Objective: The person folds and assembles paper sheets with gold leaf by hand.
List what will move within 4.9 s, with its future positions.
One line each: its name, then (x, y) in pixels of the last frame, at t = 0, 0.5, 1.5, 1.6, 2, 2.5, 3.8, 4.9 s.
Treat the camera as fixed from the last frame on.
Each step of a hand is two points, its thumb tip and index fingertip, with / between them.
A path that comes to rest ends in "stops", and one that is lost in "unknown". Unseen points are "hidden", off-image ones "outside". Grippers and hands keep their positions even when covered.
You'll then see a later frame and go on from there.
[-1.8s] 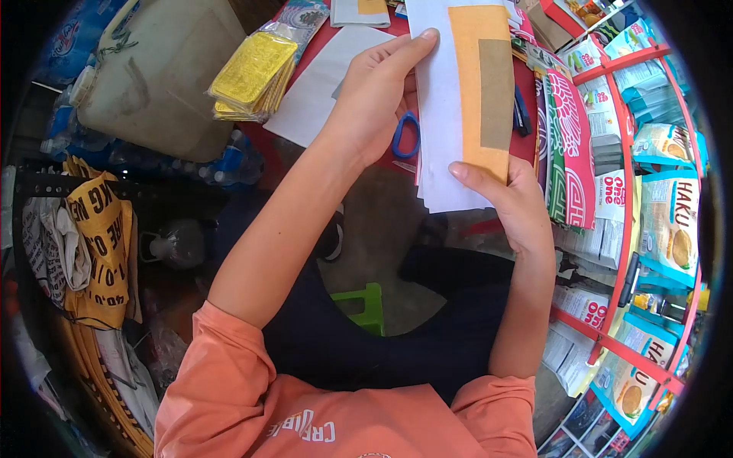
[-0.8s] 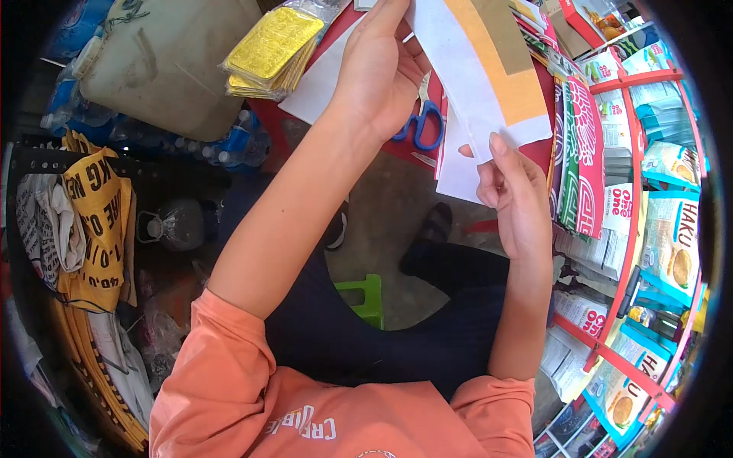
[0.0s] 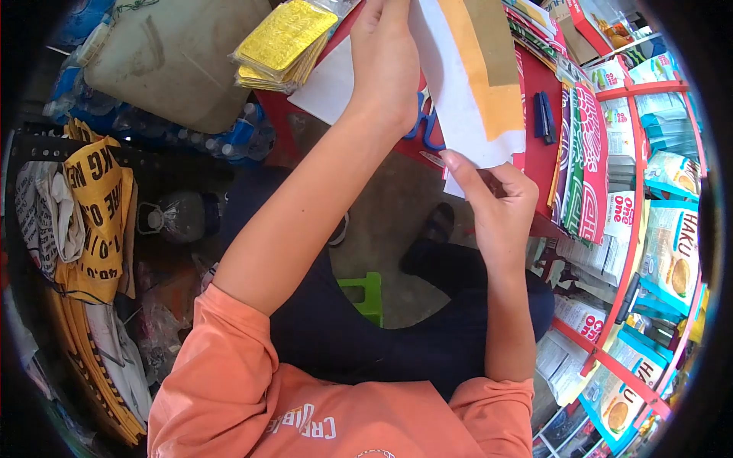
white paper sheets with orange and gold leaf patch: (472, 63) (470, 71) (513, 112) (521, 124) (539, 135) (528, 125) (576, 124) (530, 261)
left hand: outside outside (492, 26)/(484, 61) (515, 57)/(494, 71) (535, 79)/(505, 95) (517, 53)/(498, 81) (522, 18)/outside (487, 248)/(498, 244)
right hand: (449, 162)/(453, 149) (434, 170)/(444, 158) (543, 206)/(536, 139) (532, 181)/(527, 133) (530, 147)/(526, 130) (554, 149)/(546, 138) (604, 171)/(608, 165) (563, 296)/(571, 304)

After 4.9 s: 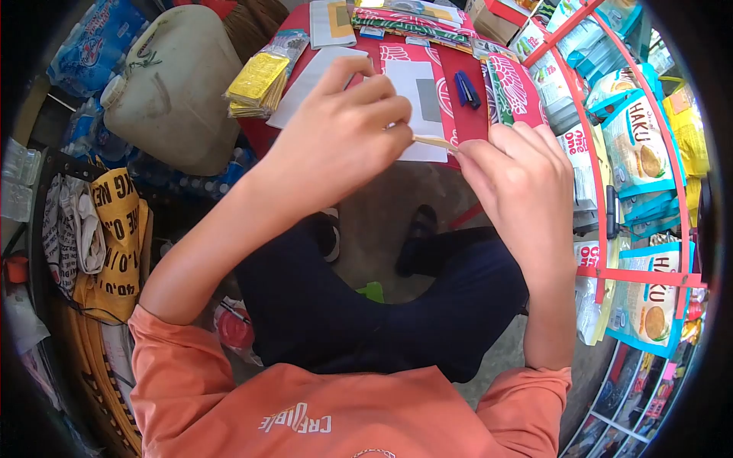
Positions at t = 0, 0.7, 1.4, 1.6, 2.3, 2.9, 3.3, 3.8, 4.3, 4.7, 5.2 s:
white paper sheets with orange and gold leaf patch: (426, 141) (415, 144) (414, 156) (413, 153) (406, 154) (418, 158) (411, 173) (357, 171) (364, 172) (360, 170) (355, 173)
left hand: (394, 146)/(395, 136) (385, 150)/(399, 121) (376, 150)/(372, 138) (365, 147)/(364, 133) (337, 143)/(340, 131) (348, 138)/(355, 131) (338, 184)/(347, 174) (38, 164)/(44, 159) unknown
right hand: (475, 163)/(485, 164) (477, 165)/(485, 162) (475, 176)/(480, 171) (484, 179)/(493, 173) unknown

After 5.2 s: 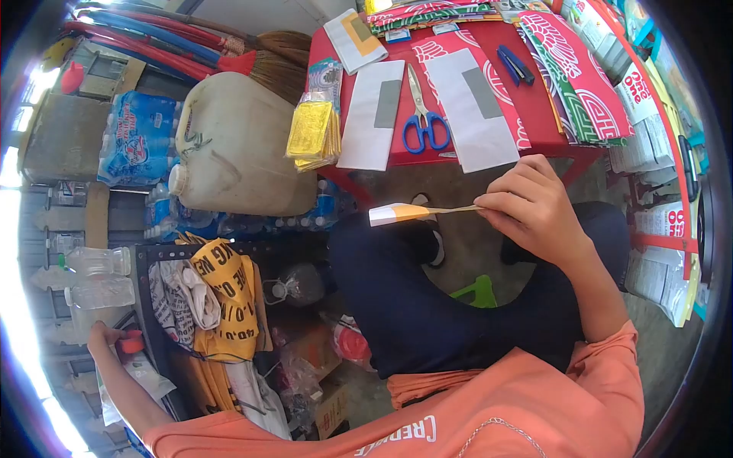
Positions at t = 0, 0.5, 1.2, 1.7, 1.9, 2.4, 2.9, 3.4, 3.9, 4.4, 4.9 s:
white paper sheets with orange and gold leaf patch: (428, 212) (427, 218) (424, 227) (426, 222) (424, 222) (425, 219) (424, 222) (423, 221) (426, 223) stops
dark smartphone: (124, 321) (99, 327) (98, 352) (258, 357) (239, 367) (229, 392) (216, 397) (207, 402) (125, 341) (125, 300) (129, 297)
left hand: (127, 345)/(105, 336) (110, 339)/(90, 332) (95, 349)/(70, 346) (276, 359)/(247, 354) (251, 366)/(251, 360) (230, 389)/(231, 370) (209, 400)/(210, 379) (217, 397)/(201, 377) (118, 330)/(127, 323) (126, 298)/(120, 310) (129, 303)/(112, 305)

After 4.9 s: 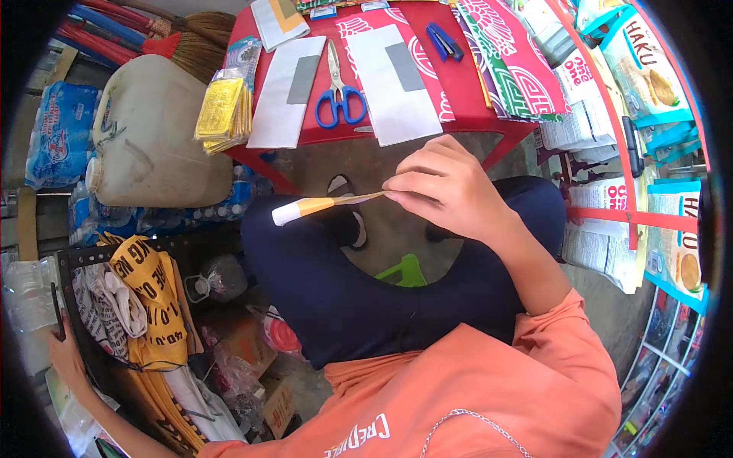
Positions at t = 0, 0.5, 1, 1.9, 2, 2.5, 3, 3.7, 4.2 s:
white paper sheets with orange and gold leaf patch: (334, 203) (333, 202) (335, 202) (335, 194) (335, 194) (360, 138) (422, 65) (388, 80) (386, 81)
left hand: (61, 319)/(49, 324) (63, 346)/(58, 311) (65, 339)/(60, 309) unknown
right hand: (398, 197)/(400, 188) (398, 198)/(403, 189) (399, 197)/(405, 189) (402, 194)/(404, 183) (400, 191)/(401, 180) (422, 146)/(422, 137) (422, 26)/(426, 28) (405, 82)/(420, 68) (411, 79)/(433, 65)

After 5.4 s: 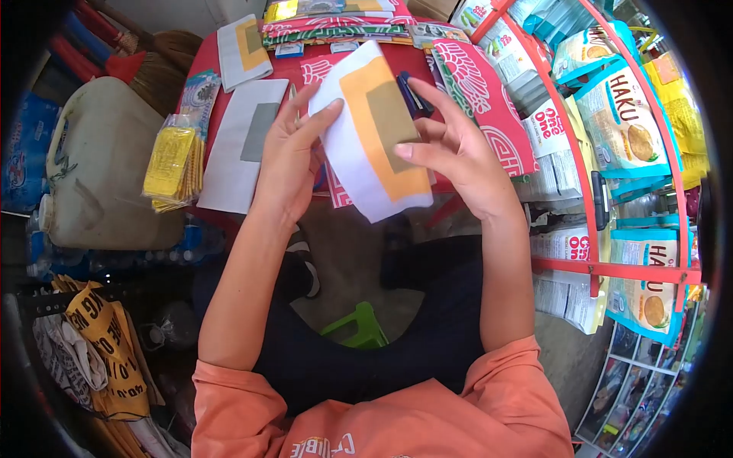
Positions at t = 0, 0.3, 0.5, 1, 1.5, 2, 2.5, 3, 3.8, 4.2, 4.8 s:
white paper sheets with orange and gold leaf patch: (372, 132) (371, 131) (361, 133) (340, 138) (335, 140) (345, 143) (354, 147) (360, 149) (357, 148) (342, 141) (337, 137)
white paper sheets with silver leaf patch: (372, 132) (359, 53) (337, 54) (379, 113) (372, 93) (385, 89) (398, 90) (406, 147) (406, 147) (395, 102) (381, 104)
left hand: (334, 99)/(325, 87) (359, 108)/(330, 73) (343, 111)/(337, 94) (294, 92)/(322, 97) (291, 94)/(307, 86) (309, 95)/(320, 88) (321, 99)/(331, 97) (324, 105)/(338, 120) (324, 104)/(338, 106) (291, 96)/(305, 84) (280, 87)/(300, 80)
right hand: (400, 150)/(410, 96) (411, 111)/(399, 111) (393, 119)/(391, 116) (373, 127)/(368, 130) (379, 119)/(367, 115) (390, 115)/(380, 110) (408, 106)/(397, 101) (425, 99)/(414, 91) (428, 98)/(414, 91) (399, 115)/(391, 103) (384, 123)/(378, 116)

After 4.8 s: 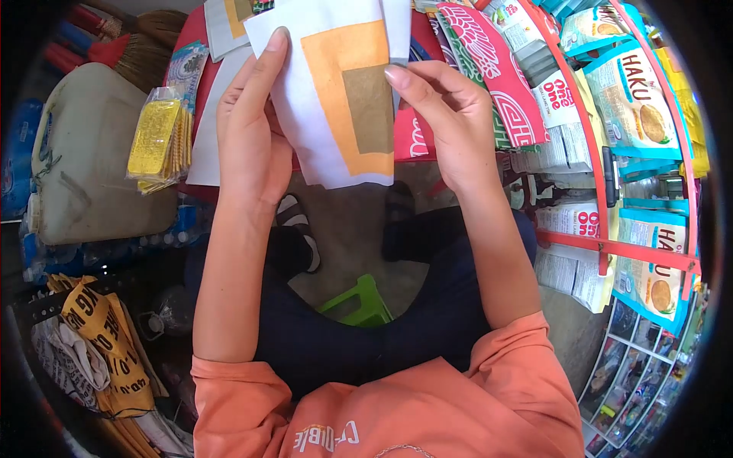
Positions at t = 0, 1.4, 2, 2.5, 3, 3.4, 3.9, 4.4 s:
white paper sheets with orange and gold leaf patch: (340, 94) (338, 86) (286, 101) (282, 98) (279, 94) stops
white paper sheets with silver leaf patch: (400, 46) (381, 32) (321, 43) (315, 41) (314, 38) (311, 35) (322, 39) (319, 38)
left hand: (273, 39)/(296, 34) (298, 52)/(318, 46) (230, 39)/(239, 28) (210, 39)/(225, 29) (198, 40)/(218, 31) (196, 42)/(212, 33) unknown
right hand: (395, 77)/(387, 71) (358, 109)/(350, 96) (337, 167)/(332, 147) (341, 170)/(334, 144) (345, 168)/(342, 148) (352, 151)/(345, 135) (356, 152)/(353, 136) (359, 150)/(355, 138)

